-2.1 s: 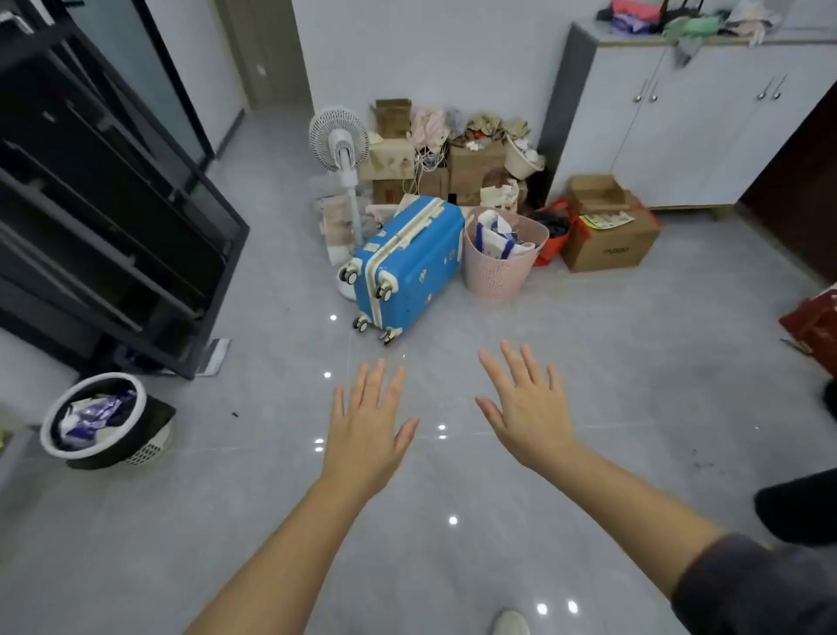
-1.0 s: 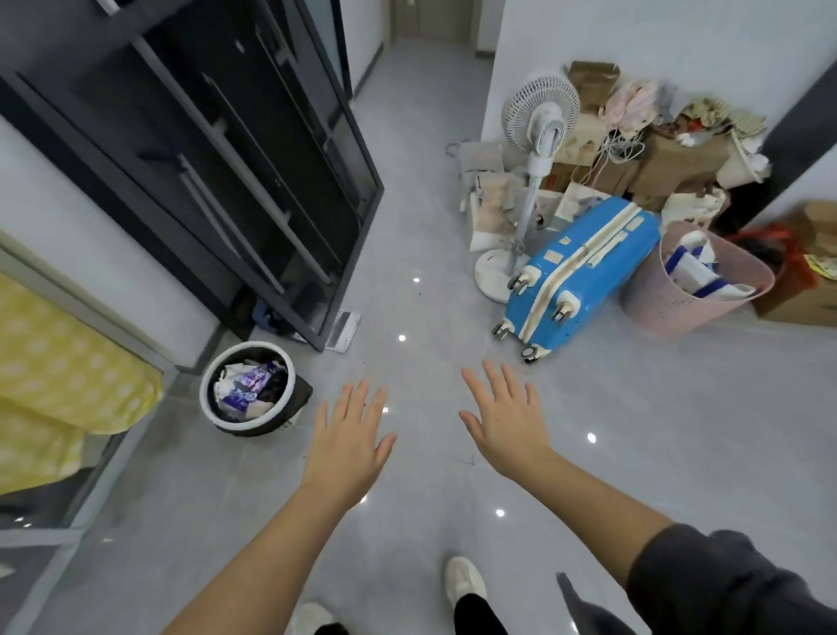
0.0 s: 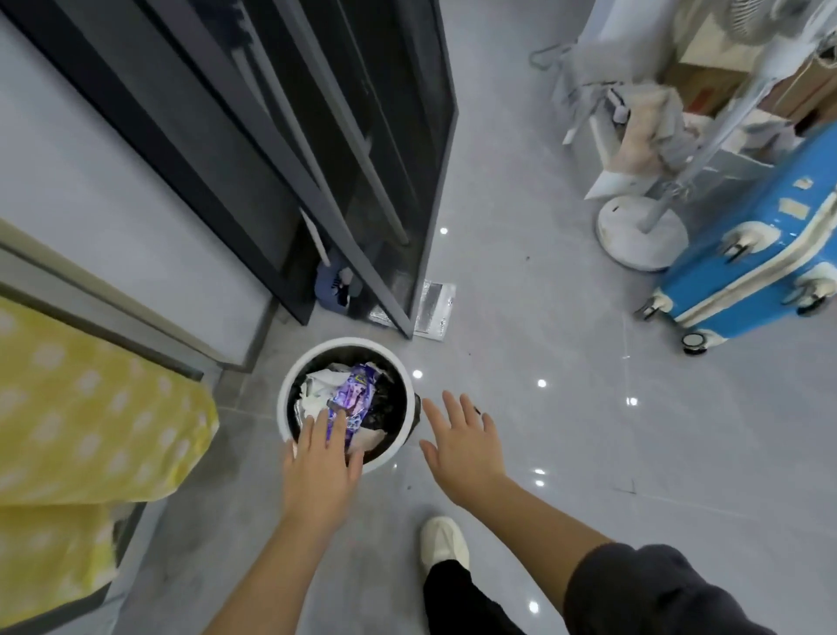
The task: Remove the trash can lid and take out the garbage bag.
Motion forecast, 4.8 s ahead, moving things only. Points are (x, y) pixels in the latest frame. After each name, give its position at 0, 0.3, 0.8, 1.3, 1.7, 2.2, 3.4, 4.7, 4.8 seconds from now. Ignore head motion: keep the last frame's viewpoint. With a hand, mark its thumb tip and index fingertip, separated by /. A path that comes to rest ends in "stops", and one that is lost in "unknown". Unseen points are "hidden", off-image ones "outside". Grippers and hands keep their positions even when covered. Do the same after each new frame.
white trash can rim ring: (345, 405) (345, 405) (339, 414) (331, 411) (331, 402) (380, 390) (476, 418) stops
left hand: (360, 452)/(340, 425) (313, 432)/(290, 412) (279, 433)/(277, 417) (273, 433)/(265, 412) (278, 425)/(264, 403) (324, 414)/(322, 397) (431, 419)/(428, 415) (393, 437)/(397, 430) (397, 439)/(400, 433)
right hand: (423, 435)/(427, 395) (393, 409)/(402, 377) (402, 404)/(407, 398) (397, 402)/(400, 394) (400, 401)/(402, 386) (444, 385)/(445, 364) (517, 434)/(520, 430) (404, 422)/(398, 423) (404, 423)/(400, 424)

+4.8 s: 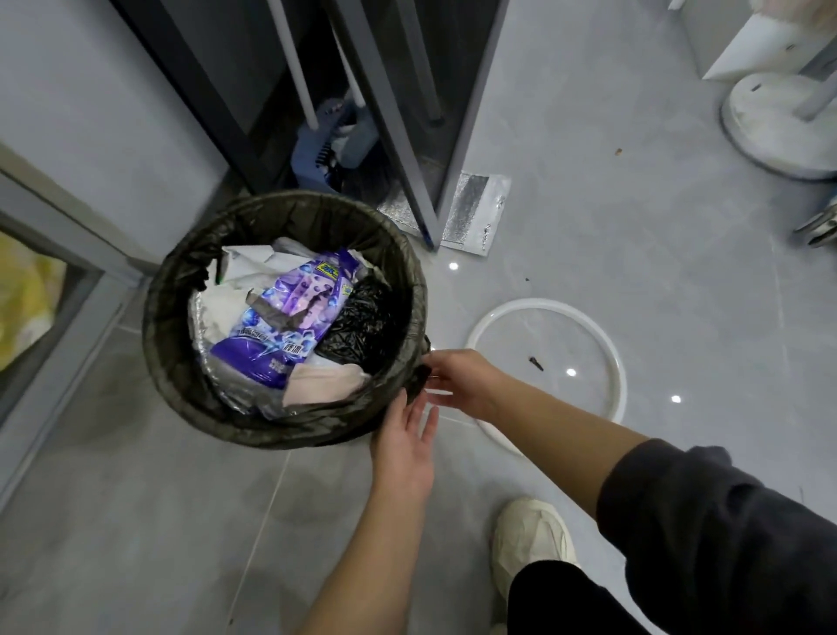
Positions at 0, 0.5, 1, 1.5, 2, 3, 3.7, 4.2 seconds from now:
black garbage bag with trash: (286, 321) (282, 329) (250, 345) (222, 361) (231, 393) (255, 387) (279, 370) (245, 350)
left hand: (409, 390)/(414, 381) (353, 432)/(353, 418) (264, 445)/(274, 449) (234, 450)/(246, 454) (226, 498)/(200, 486) (119, 426)/(115, 422) (48, 350)/(59, 362) outside
right hand: (422, 364)/(415, 366) (419, 365)/(408, 363) (423, 364)/(419, 344) (374, 370)/(377, 366) (389, 442)/(375, 415) (453, 341)/(446, 332) (478, 272)/(485, 285) (439, 193)/(448, 225)

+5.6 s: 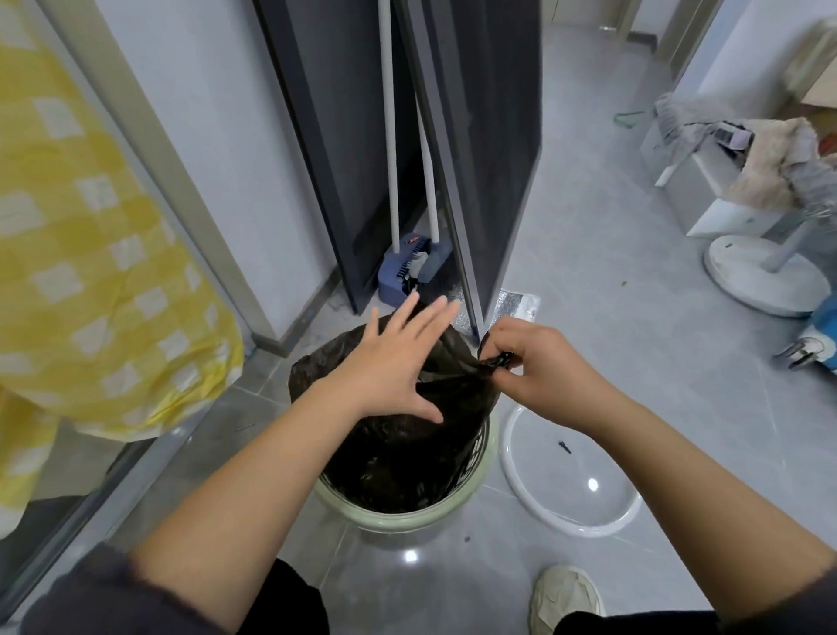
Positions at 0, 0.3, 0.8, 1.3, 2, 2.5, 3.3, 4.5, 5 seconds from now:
black garbage bag with trash: (399, 422) (403, 418) (388, 422) (383, 408) (384, 417) (384, 416) (385, 420) (378, 397) (420, 353)
left hand: (442, 416)/(456, 306) (418, 364)/(410, 368) (403, 335)/(390, 360) (361, 343)/(351, 362) (336, 352)/(318, 365) (338, 343)/(310, 364) (362, 314)/(362, 327) (298, 418)/(290, 432) (327, 368)/(311, 355)
right hand: (496, 372)/(484, 373) (520, 347)/(506, 347) (416, 384)/(445, 371) (425, 322)/(409, 332) (407, 319)/(402, 344) (394, 324)/(387, 348) (344, 379)/(344, 360) (344, 296)/(354, 303) (437, 201)/(435, 207)

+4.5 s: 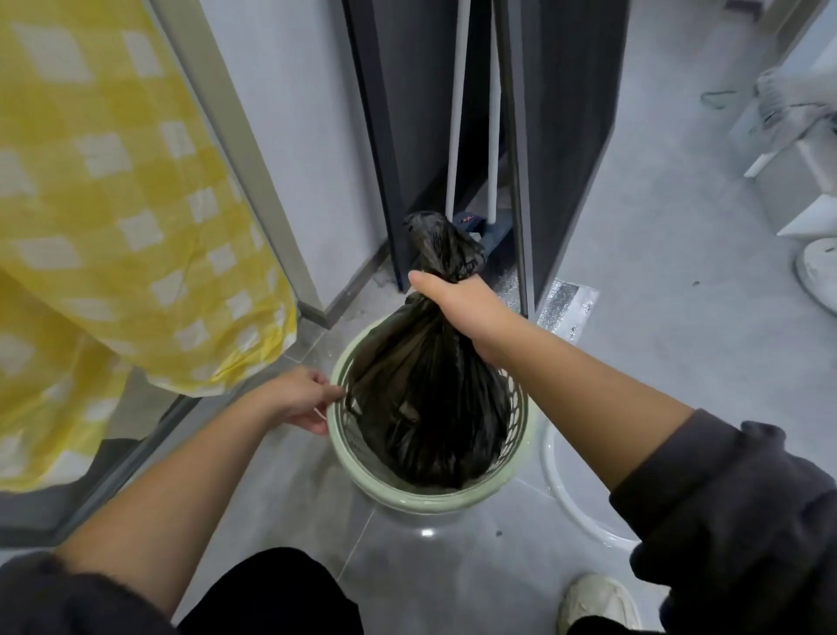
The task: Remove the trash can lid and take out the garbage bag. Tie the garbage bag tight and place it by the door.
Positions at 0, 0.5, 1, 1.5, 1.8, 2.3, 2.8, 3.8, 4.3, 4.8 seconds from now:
white trash can rim ring: (615, 471) (615, 471) (615, 471) (615, 471) (615, 471) (610, 467) (655, 439) (429, 389) (403, 382) (396, 373)
black garbage bag with trash: (429, 380) (485, 338) (706, 369) (725, 491) (721, 512) (710, 515) (717, 510) (589, 429) (547, 452) (533, 444)
left hand: (341, 392)/(333, 404) (375, 344)/(359, 329) (584, 338)/(604, 362) (655, 436)/(655, 467) (650, 466)/(650, 494) (561, 471)/(537, 465) (594, 427)/(588, 406) (325, 380)/(339, 373) (311, 371)/(310, 360) (312, 373)/(304, 352)
right hand: (404, 269)/(411, 279) (526, 166)/(518, 176) (789, 191)/(760, 202) (786, 391)/(771, 397) (767, 427)/(755, 432) (730, 437)/(720, 444) (735, 432)/(728, 440) (563, 348)/(569, 356) (491, 380)/(501, 369) (485, 372)/(508, 382)

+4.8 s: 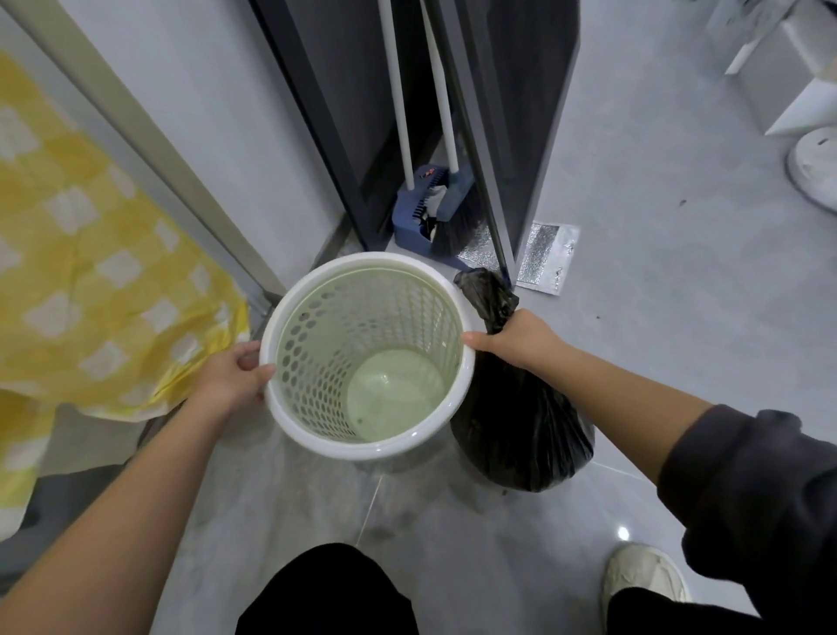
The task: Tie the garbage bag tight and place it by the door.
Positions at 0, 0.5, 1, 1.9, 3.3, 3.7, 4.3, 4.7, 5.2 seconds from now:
black garbage bag with trash: (521, 406) (539, 395) (589, 429) (600, 450) (622, 493) (574, 456) (586, 456) (579, 436) (603, 422)
left hand: (275, 370)/(265, 348) (480, 349)/(490, 341) (612, 421)/(599, 369) (579, 370)/(597, 374) (548, 419)/(584, 380) (531, 393)/(530, 407) (562, 393)/(553, 400) (581, 383)/(552, 395) (578, 371)/(553, 388)
right hand: (460, 339)/(488, 344) (547, 313)/(543, 330) (596, 345)/(583, 361) (592, 406)/(591, 385) (560, 400)/(561, 420) (560, 406)/(564, 422) (569, 403)/(575, 419) (580, 403)/(586, 399) (574, 393)/(587, 381)

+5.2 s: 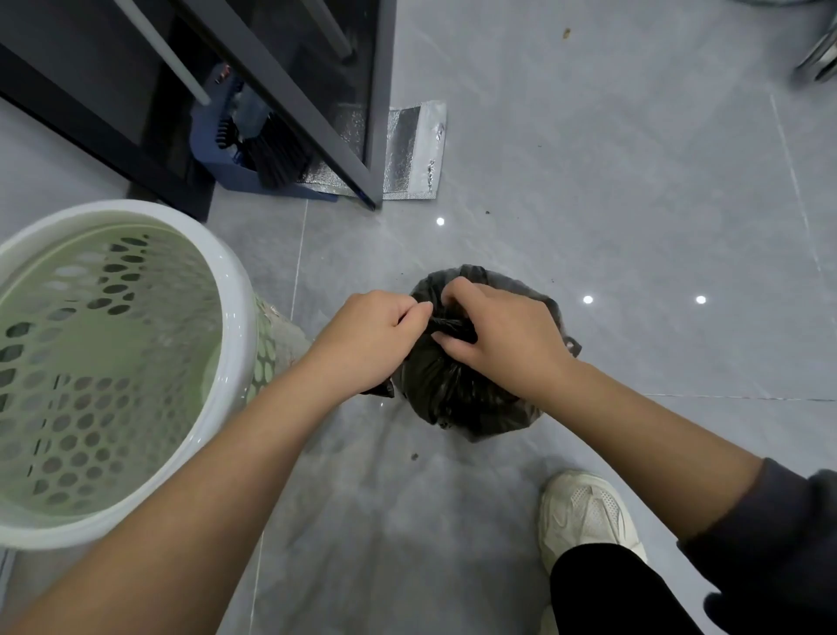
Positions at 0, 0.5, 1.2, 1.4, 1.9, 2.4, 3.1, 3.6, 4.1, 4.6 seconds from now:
black garbage bag with trash: (473, 360) (479, 347) (435, 361) (431, 364) (419, 340) (426, 377) (441, 378) (419, 351) (452, 342) (428, 349)
left hand: (426, 301)/(393, 337) (425, 287)/(391, 326) (409, 282)/(373, 319) (409, 281)/(368, 318) (401, 281)/(359, 319) (395, 271)/(354, 308) (400, 268)/(362, 303) (390, 274)/(370, 301) (388, 270)/(375, 287) (392, 277)/(363, 308)
right hand: (434, 331)/(449, 308) (429, 323)/(458, 323) (422, 318)/(446, 316) (417, 311)/(444, 311) (417, 329)/(434, 320) (391, 315)/(408, 285) (403, 311)/(417, 303) (417, 305)/(431, 290) (406, 304)/(425, 296) (419, 315)/(442, 313)

